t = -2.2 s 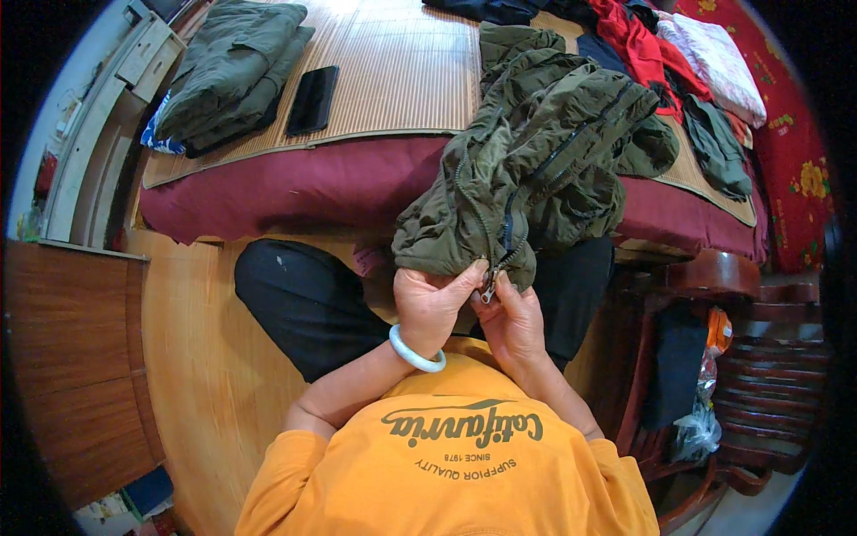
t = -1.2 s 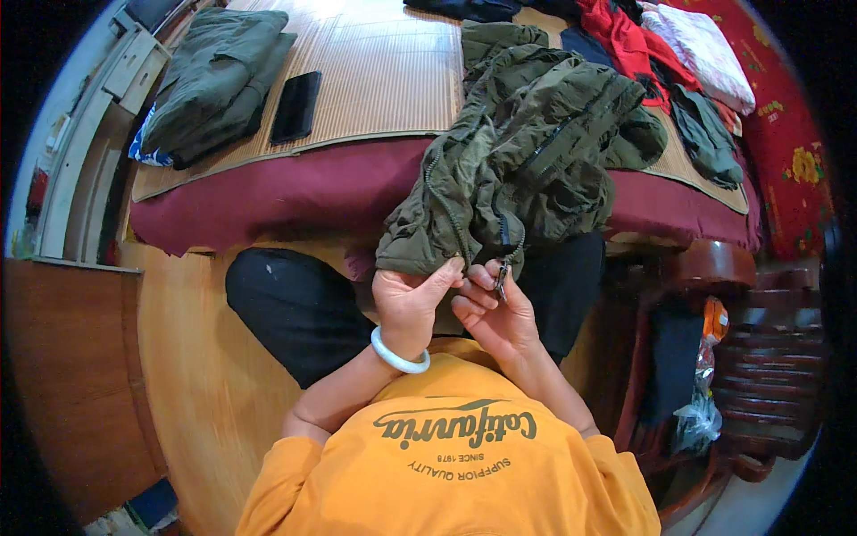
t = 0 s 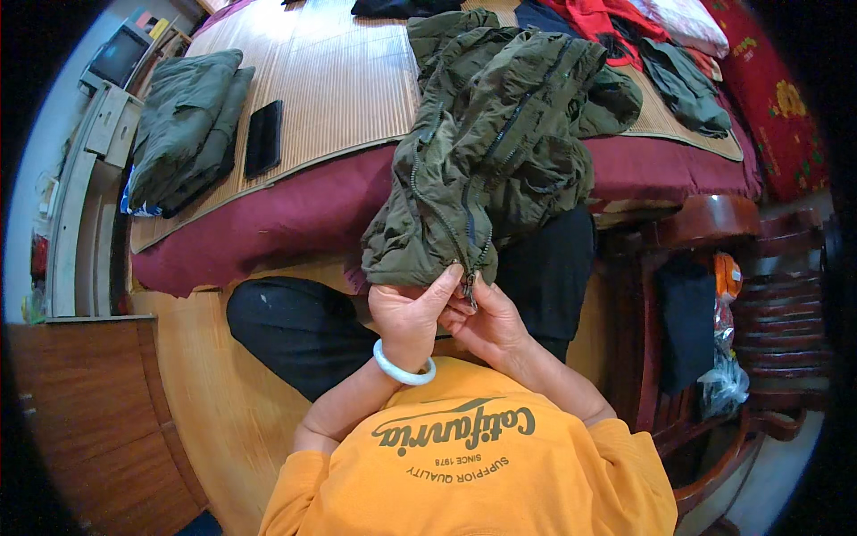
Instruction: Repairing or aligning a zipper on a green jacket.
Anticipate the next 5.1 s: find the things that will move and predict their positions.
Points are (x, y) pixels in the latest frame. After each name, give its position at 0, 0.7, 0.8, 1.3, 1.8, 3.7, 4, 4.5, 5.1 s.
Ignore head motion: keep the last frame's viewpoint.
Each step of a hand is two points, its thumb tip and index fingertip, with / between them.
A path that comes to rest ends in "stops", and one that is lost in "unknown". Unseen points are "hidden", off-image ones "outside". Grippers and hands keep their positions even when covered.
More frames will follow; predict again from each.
left hand: (453, 270)/(443, 252) (455, 272)/(438, 242) (455, 272)/(438, 243) (457, 273)/(438, 244) (457, 280)/(447, 250) (447, 287)/(444, 274) (429, 272)/(427, 262) (445, 283)/(452, 271) (488, 291)/(494, 279)
right hand: (479, 274)/(460, 274) (481, 268)/(466, 265) (481, 269)/(465, 262) (480, 267)/(475, 251) (477, 271)/(479, 253) (475, 306)/(461, 297) (491, 324)/(473, 312) (511, 309)/(494, 306) (572, 291)/(570, 271)

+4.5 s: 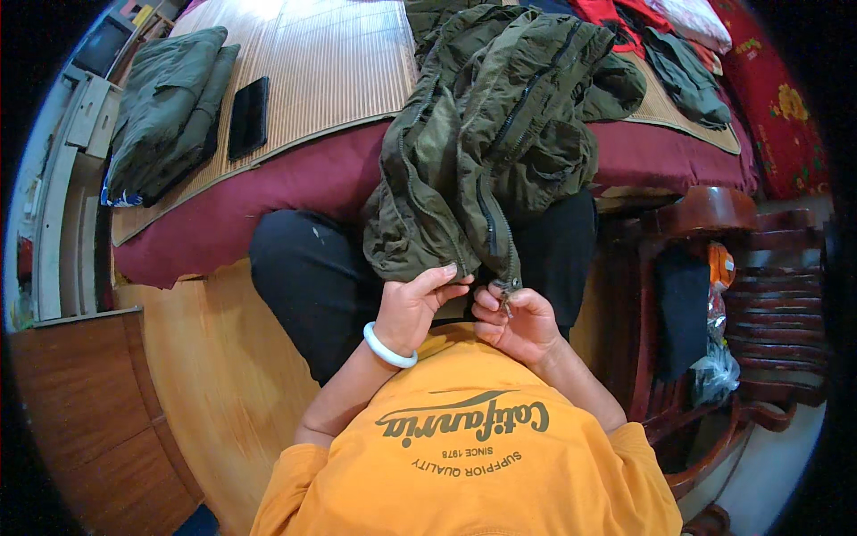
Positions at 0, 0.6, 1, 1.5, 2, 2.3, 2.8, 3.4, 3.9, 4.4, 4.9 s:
olive green zippered jacket: (493, 123) (501, 125) (507, 118) (511, 120) (510, 122) (507, 130) (506, 137) stops
left hand: (445, 269)/(452, 256) (490, 276)/(495, 264) (524, 249)/(533, 252) (520, 248)/(525, 246) (511, 262)/(517, 257) (495, 276)/(504, 264) (466, 284)/(479, 272) (457, 282)/(458, 259) (465, 270)/(470, 260) (483, 272)/(481, 255) (496, 270)/(486, 246)
right hand: (515, 296)/(497, 292) (576, 278)/(573, 257) (583, 275)/(588, 262) (568, 256)/(567, 242) (566, 246)/(569, 246) (540, 269)/(544, 266) (515, 284)/(512, 278) (506, 277)/(512, 274) (512, 279)/(521, 278) (522, 281)/(539, 277) (517, 283)/(540, 279)

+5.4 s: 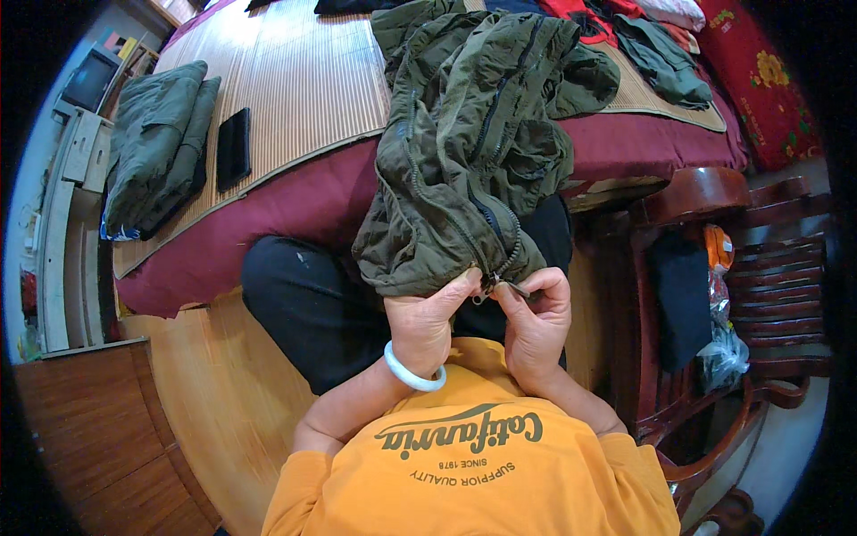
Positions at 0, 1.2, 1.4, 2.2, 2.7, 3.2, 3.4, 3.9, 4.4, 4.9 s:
left hand: (475, 277)/(459, 243) (473, 278)/(450, 231) (476, 281)/(452, 234) (476, 288)/(464, 244) (474, 293)/(466, 266) (460, 310)/(457, 290) (457, 311)/(456, 293) (445, 312)/(443, 292) (436, 312)/(442, 307) (417, 305)/(427, 301)
right hand: (498, 290)/(523, 287) (498, 290)/(521, 285) (499, 287)/(521, 285) (500, 288)/(524, 289) (496, 284)/(503, 280) (495, 309)/(504, 302) (479, 314)/(484, 307) (463, 291)/(475, 290) (468, 300)/(468, 292) (435, 292)/(455, 287)

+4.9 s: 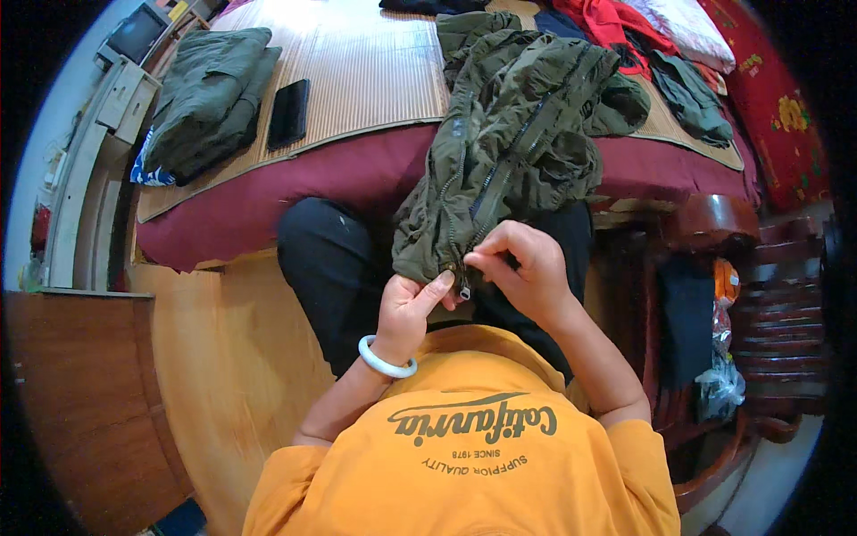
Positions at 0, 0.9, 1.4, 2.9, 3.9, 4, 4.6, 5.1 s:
left hand: (449, 276)/(459, 275) (439, 279)/(455, 302) (449, 280)/(460, 272) (456, 285)/(464, 277) (459, 291)/(467, 279) (458, 292)/(467, 281) (440, 288)/(448, 298) (441, 288)/(449, 302)
right hand: (470, 263)/(490, 260) (480, 295)/(463, 296) (473, 296)/(466, 291) (487, 291)/(479, 301) (478, 292)/(473, 293) (475, 294)/(472, 297) (481, 290)/(493, 286) (480, 289)/(483, 282)

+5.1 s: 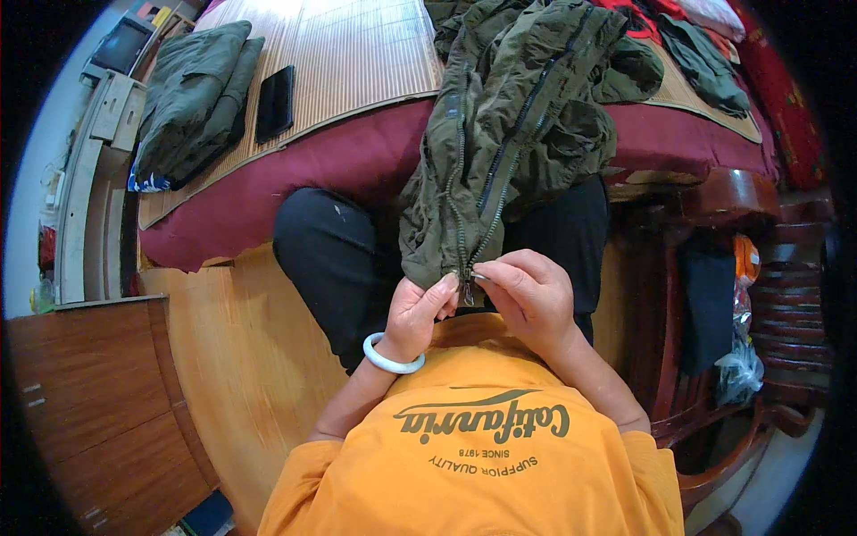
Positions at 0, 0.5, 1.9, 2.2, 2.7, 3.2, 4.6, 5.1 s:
left hand: (447, 278)/(456, 291) (444, 274)/(458, 280) (466, 263)/(464, 239) (464, 261)/(463, 237) (468, 251)/(463, 228) (479, 260)/(474, 234) (473, 261)/(472, 240) (496, 270)/(497, 251)
right hand: (489, 278)/(491, 271) (482, 258)/(483, 248) (484, 271)/(480, 269) (488, 267)/(486, 262) (499, 254)/(499, 250) (509, 252)/(511, 246) (514, 251)/(500, 259) (523, 243)/(504, 242)

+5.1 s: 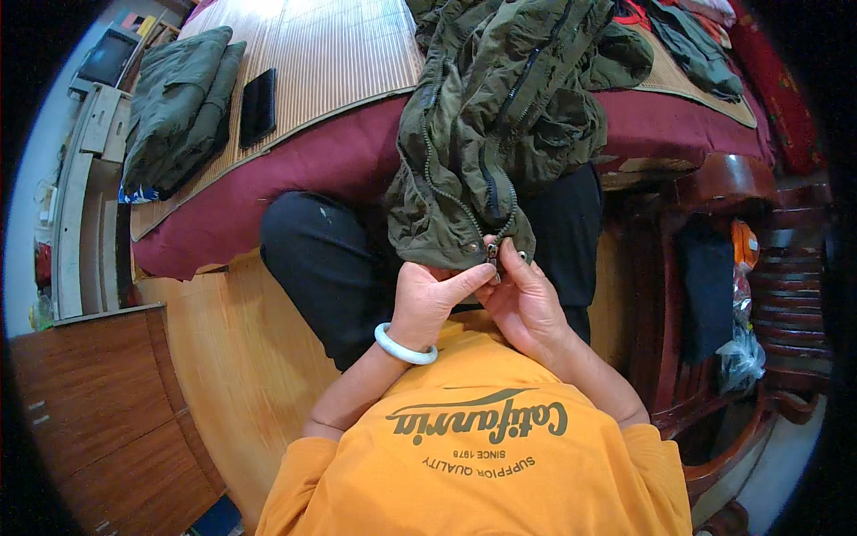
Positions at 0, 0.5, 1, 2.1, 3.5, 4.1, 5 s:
left hand: (485, 266)/(485, 247) (475, 264)/(472, 247) (443, 250)/(462, 246) (464, 253)/(458, 238) (478, 264)/(461, 231) (473, 265)/(468, 251) (472, 276)/(472, 272)
right hand: (513, 237)/(493, 237) (503, 247)/(487, 235) (497, 254)/(494, 251) (501, 263)/(498, 254) (507, 256)/(508, 245) (505, 265)/(505, 253) (491, 285)/(489, 273)

